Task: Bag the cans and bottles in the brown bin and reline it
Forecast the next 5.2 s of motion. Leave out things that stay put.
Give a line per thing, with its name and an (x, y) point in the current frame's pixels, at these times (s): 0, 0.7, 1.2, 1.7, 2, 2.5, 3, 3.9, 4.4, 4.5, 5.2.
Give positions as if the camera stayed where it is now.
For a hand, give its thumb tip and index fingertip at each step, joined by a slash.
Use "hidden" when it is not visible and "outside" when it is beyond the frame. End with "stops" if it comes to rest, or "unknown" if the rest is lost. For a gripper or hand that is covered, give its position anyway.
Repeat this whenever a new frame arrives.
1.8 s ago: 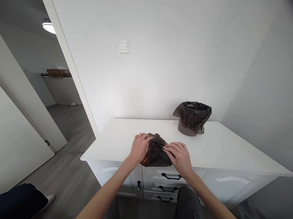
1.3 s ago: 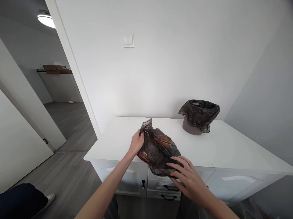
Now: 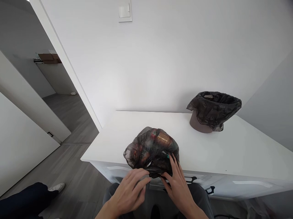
loose black plastic bag: (152, 151) (155, 143) (152, 144) (155, 148) (153, 152) (151, 153) (151, 155) (150, 149) stops
clear bottle with teal cap: hidden (166, 148) (160, 152) (151, 148) (106, 126) (111, 128) (112, 123) stops
orange soda can: hidden hidden (138, 153) (138, 153) (138, 153) (138, 153) (138, 153) (135, 152) (145, 165) (132, 159) (107, 135)
left hand: (141, 186)/(152, 179) (163, 150)/(167, 145) (157, 152)/(164, 150) (156, 148)/(154, 139) (105, 118)/(104, 113) (116, 122)/(111, 119) (120, 128)/(111, 123) (128, 155)/(128, 147) (145, 170)/(147, 153) (137, 163)/(131, 148) (116, 135)/(103, 131)
right hand: (164, 176)/(160, 174) (167, 169)/(165, 170) (165, 171)/(164, 172) (165, 172)/(163, 173) (169, 168)/(167, 164) (166, 175)/(162, 164) (171, 173)/(166, 165) (138, 157)/(140, 147) (152, 176)/(153, 156) (154, 174)/(152, 160) (159, 151)/(157, 141)

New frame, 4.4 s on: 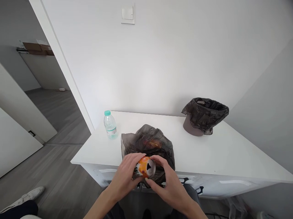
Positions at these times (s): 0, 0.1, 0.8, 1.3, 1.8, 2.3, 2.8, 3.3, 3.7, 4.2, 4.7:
loose black plastic bag: (149, 149) (149, 149) (149, 153) (153, 152) (153, 152) (153, 152) (154, 154) (154, 150) (159, 148) (156, 153) (156, 153)
clear bottle with teal cap: hidden hidden hidden hidden hidden hidden hidden hidden hidden (169, 148) (169, 206)
orange soda can: (145, 167) (132, 161) (103, 137) (104, 134) stops
orange soda can: hidden hidden (160, 145) (155, 144) (160, 153) (137, 169) (93, 158) (94, 148) (96, 147) (101, 144) (101, 144)
left hand: (143, 173)/(146, 156) (135, 165)/(130, 150) (113, 137)/(98, 132) (110, 141)/(92, 134) (129, 161)/(129, 156) (143, 182)/(139, 161) (103, 161)/(92, 158) (104, 148)/(92, 146) (104, 154)/(87, 146) (91, 172)/(78, 162) (157, 212)/(158, 183)
right hand: (150, 179)/(152, 158) (152, 177)/(150, 162) (156, 153)/(154, 143) (157, 147)/(159, 138) (163, 163)/(166, 150) (160, 179)/(155, 165) (152, 156)/(146, 147) (160, 140)/(161, 130) (169, 144)/(167, 135) (176, 156)/(176, 149) (179, 212)/(177, 195)

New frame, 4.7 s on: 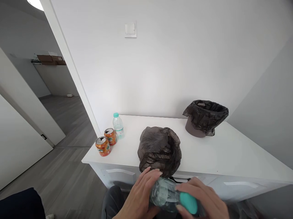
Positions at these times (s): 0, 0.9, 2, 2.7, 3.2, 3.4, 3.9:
loose black plastic bag: (159, 151) (159, 151) (159, 153) (161, 158) (161, 165) (165, 168) (162, 175)
clear bottle with teal cap: (170, 196) (118, 136) (121, 130) stops
left hand: (160, 202)/(160, 176) (103, 160)/(89, 155) (138, 169)/(134, 156) (133, 150)/(135, 153) (150, 201)/(152, 193) (143, 145)/(144, 142) (155, 153)/(155, 142)
right hand: (178, 200)/(177, 186) (114, 137)/(120, 130) (173, 152)/(180, 144) (191, 160)/(194, 150) (177, 152)/(170, 150) (186, 151)/(181, 152) (192, 157)/(187, 160)

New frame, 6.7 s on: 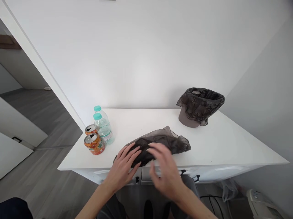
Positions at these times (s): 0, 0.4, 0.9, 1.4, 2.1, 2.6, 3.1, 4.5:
loose black plastic bag: (153, 147) (149, 149) (156, 155) (161, 150) (159, 152) (157, 147) (161, 152) (214, 142)
left hand: (138, 163)/(143, 151) (131, 171)/(136, 153) (128, 178)/(141, 174) (159, 171)/(160, 150) (149, 150)/(148, 141) (155, 155)/(156, 142) (150, 152)/(147, 136) (140, 155)/(141, 146)
right hand: (155, 159)/(148, 145) (156, 141)/(158, 133) (138, 190)/(131, 166) (164, 140)/(168, 129) (169, 150)/(167, 141) (162, 147)/(160, 138) (170, 148)/(169, 147) (200, 142)/(201, 133)

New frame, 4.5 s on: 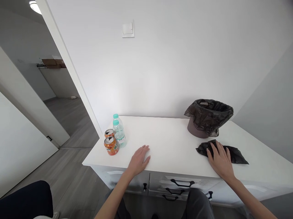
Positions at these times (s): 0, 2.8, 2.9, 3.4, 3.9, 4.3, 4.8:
loose black plastic bag: (223, 153) (223, 145) stops
brown bin with black liner: (208, 118) (176, 119) (172, 118) (170, 123) stops
clear bottle with teal cap: (119, 134) (119, 134) (119, 134) (119, 134) (119, 134) (117, 134) (129, 107)
right hand: (208, 152)/(210, 144) (180, 113)/(183, 113) (179, 112)/(182, 113) (198, 124)/(198, 121) (191, 141)/(189, 143) stops

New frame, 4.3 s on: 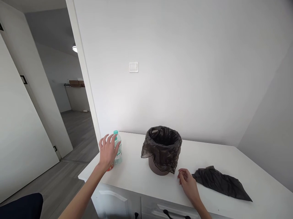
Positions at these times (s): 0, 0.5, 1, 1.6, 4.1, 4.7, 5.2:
clear bottle with teal cap: (117, 137) (117, 137) (117, 137) (117, 137) (161, 144) (165, 146) (165, 146)
clear bottle with teal cap: (117, 152) (131, 129) (156, 135) hidden hidden hidden hidden
left hand: (119, 141)/(118, 135) (135, 131)/(134, 124) (159, 132)/(160, 127) (131, 149)/(133, 145) (150, 140)/(154, 132) (113, 149)/(107, 140) (115, 154)/(114, 146)
right hand: (179, 171)/(179, 172) (180, 170)/(179, 171) (180, 168)/(179, 169) (179, 172)/(179, 173) (172, 163)/(175, 169) (175, 170)/(177, 172) (177, 172)/(178, 173)

